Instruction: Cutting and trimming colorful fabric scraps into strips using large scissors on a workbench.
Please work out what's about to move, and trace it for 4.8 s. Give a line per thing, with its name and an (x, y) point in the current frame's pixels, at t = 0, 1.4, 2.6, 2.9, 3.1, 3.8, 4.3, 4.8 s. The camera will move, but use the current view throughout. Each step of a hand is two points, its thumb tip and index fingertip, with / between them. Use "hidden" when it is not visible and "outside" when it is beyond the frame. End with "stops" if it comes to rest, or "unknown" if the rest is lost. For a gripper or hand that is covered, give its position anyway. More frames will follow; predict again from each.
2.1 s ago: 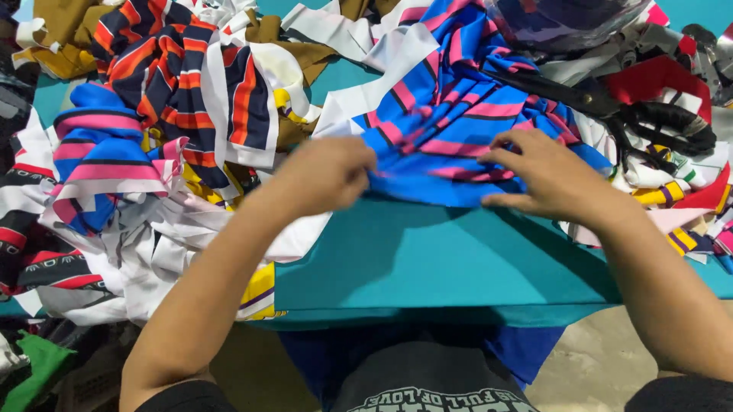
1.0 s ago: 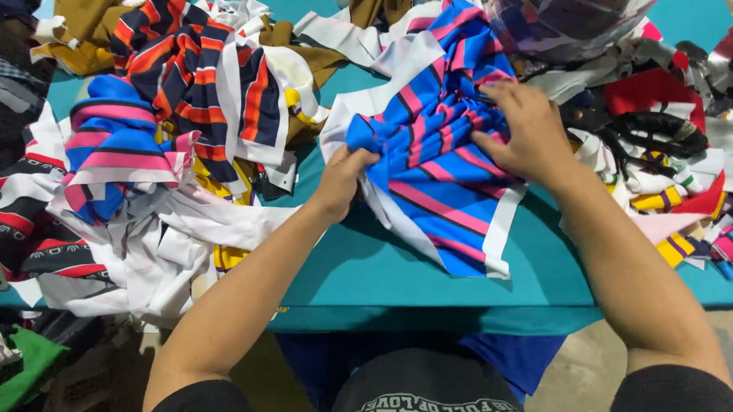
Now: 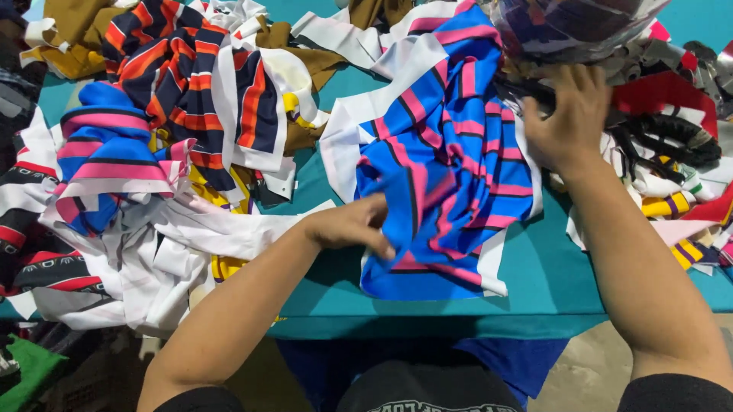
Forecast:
blue fabric with pink stripes: (441, 160) (429, 136) (445, 126) (413, 123) (419, 124) (416, 111) (427, 104) (412, 93)
left hand: (392, 255)/(423, 214) (368, 152)/(353, 122) (403, 37)/(403, 51) (339, 20)/outside (409, 85)/(428, 20) (412, 143)/(407, 108) (445, 94)/(445, 54) (464, 103)/(473, 58)
right hand: (527, 101)/(536, 72) (456, 157)/(480, 86) (476, 151)/(474, 114) (476, 147)/(475, 99) (480, 155)/(459, 125) (468, 154)/(491, 117) (507, 121)/(526, 78) (475, 154)/(468, 132)

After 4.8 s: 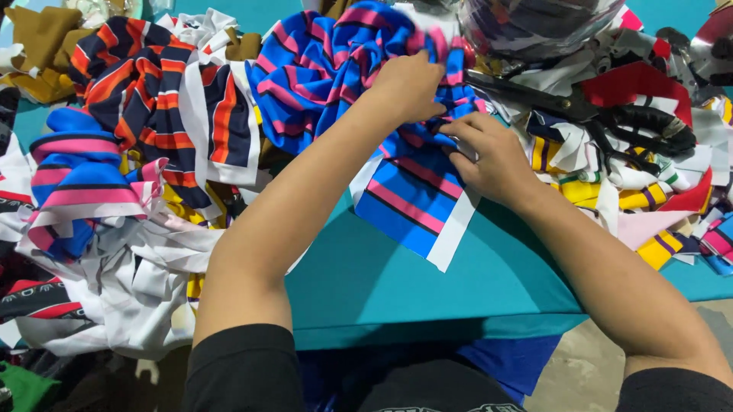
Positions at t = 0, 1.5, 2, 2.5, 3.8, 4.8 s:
blue fabric with pink stripes: (378, 97) (377, 97) (376, 104) (380, 101) (357, 92) (357, 92)
large black scissors: (582, 110) (582, 110) (627, 115) (593, 99) (315, 151) (297, 135)
left hand: (440, 101)/(445, 57) (364, 192)/(366, 139) (370, 213)/(371, 137) (368, 211)/(371, 137) (360, 146)/(372, 135) (321, 116)/(335, 108)
right hand: (450, 153)/(442, 131) (441, 163)/(439, 137) (537, 109)/(547, 86) (556, 105)/(578, 84) (364, 180)/(339, 145) (401, 201)/(403, 151)

